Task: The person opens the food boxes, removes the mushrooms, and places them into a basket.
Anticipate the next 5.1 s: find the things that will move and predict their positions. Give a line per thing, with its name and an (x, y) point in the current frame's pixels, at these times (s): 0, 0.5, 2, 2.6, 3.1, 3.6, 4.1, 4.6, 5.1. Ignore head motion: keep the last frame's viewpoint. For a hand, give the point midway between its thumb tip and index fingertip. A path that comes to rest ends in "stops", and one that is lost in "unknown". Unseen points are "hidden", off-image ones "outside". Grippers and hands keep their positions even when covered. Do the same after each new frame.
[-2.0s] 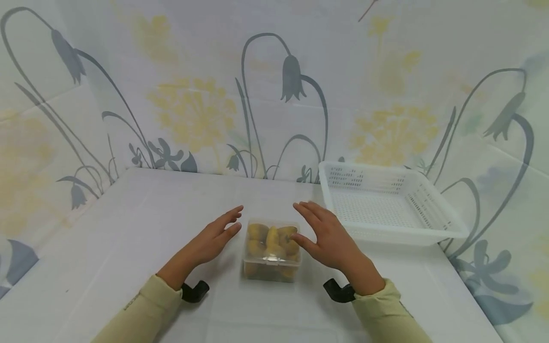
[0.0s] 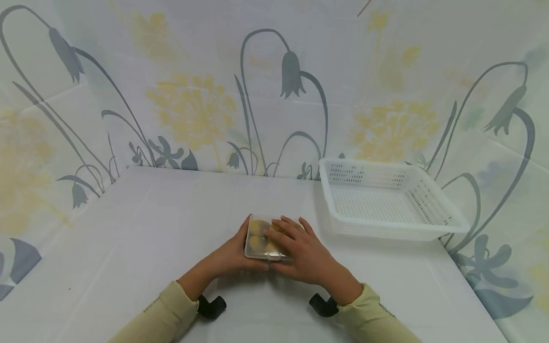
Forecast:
right hand: (270, 248) (271, 246) (269, 247) (270, 244) (275, 240) (286, 219) (294, 197) (298, 190) (303, 188)

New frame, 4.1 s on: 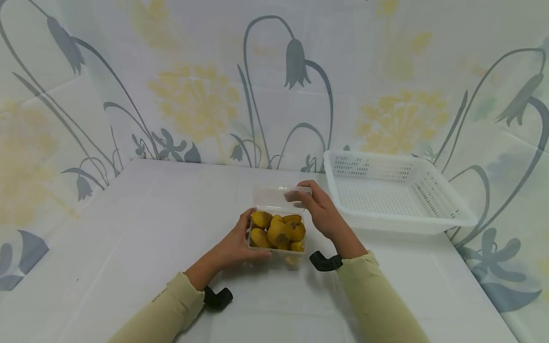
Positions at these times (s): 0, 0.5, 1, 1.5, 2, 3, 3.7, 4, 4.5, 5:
right hand: (299, 191) (303, 184) (307, 182) (303, 194) (303, 194) (301, 196) (285, 216) (281, 225) (276, 235) (275, 235)

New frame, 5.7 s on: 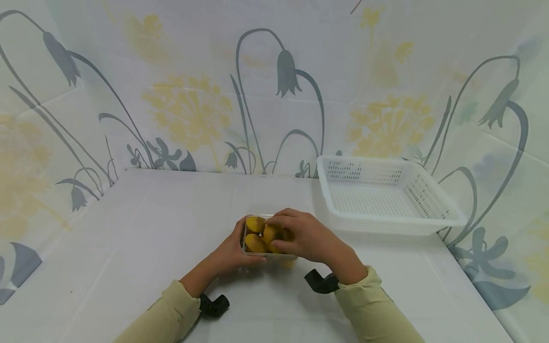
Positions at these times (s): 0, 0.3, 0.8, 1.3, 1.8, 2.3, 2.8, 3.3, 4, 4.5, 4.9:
short yellow mushroom: (272, 233) (275, 229) (286, 217) (303, 203) (322, 195) (335, 191) (345, 190) (351, 194) (354, 200) (352, 204) (350, 211)
right hand: (272, 234) (276, 229) (288, 218) (307, 205) (325, 195) (338, 190) (347, 189) (353, 192) (354, 198) stops

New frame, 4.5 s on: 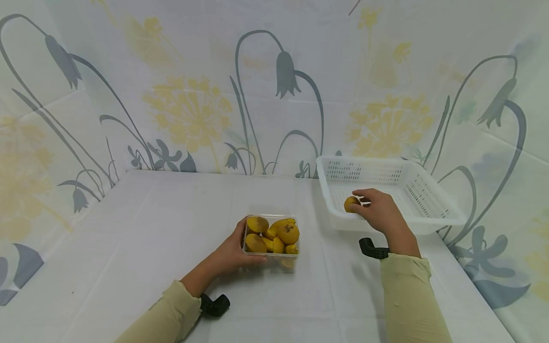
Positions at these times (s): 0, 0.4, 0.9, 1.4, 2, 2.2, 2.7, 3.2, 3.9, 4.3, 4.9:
right hand: (353, 200) (352, 199) (346, 198) (334, 198) (318, 204) (314, 206) (303, 213) (293, 220) (285, 229) (284, 232) (283, 235)

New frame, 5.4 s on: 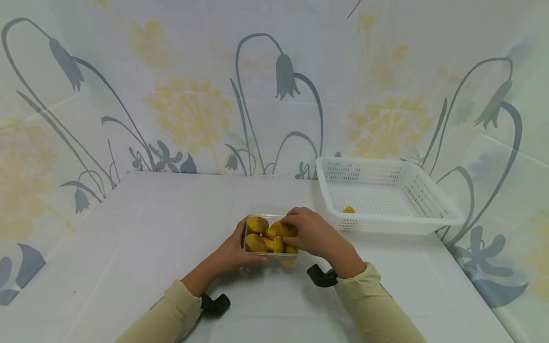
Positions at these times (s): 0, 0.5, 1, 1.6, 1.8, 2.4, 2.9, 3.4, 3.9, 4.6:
long yellow mushroom: (287, 232) (289, 231) (289, 231) (292, 227) (295, 224) (307, 213) (317, 205) (327, 198) (336, 195) (343, 191)
right hand: (285, 233) (287, 230) (290, 231) (295, 224) (298, 222) (309, 211) (319, 203) (332, 196) (342, 191) (349, 189)

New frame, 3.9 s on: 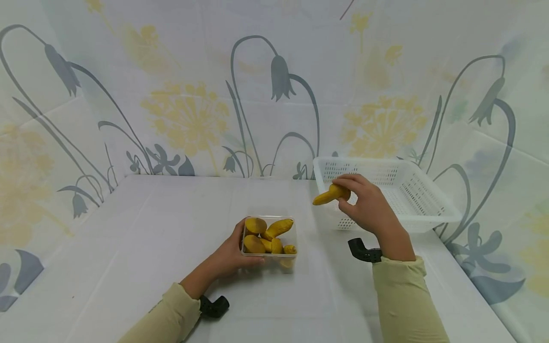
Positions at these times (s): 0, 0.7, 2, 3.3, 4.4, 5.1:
long yellow mushroom: (333, 194) (340, 191) (351, 191) (361, 193) (365, 198) (364, 210)
right hand: (339, 191) (346, 188) (357, 188) (367, 190) (371, 195) (372, 198)

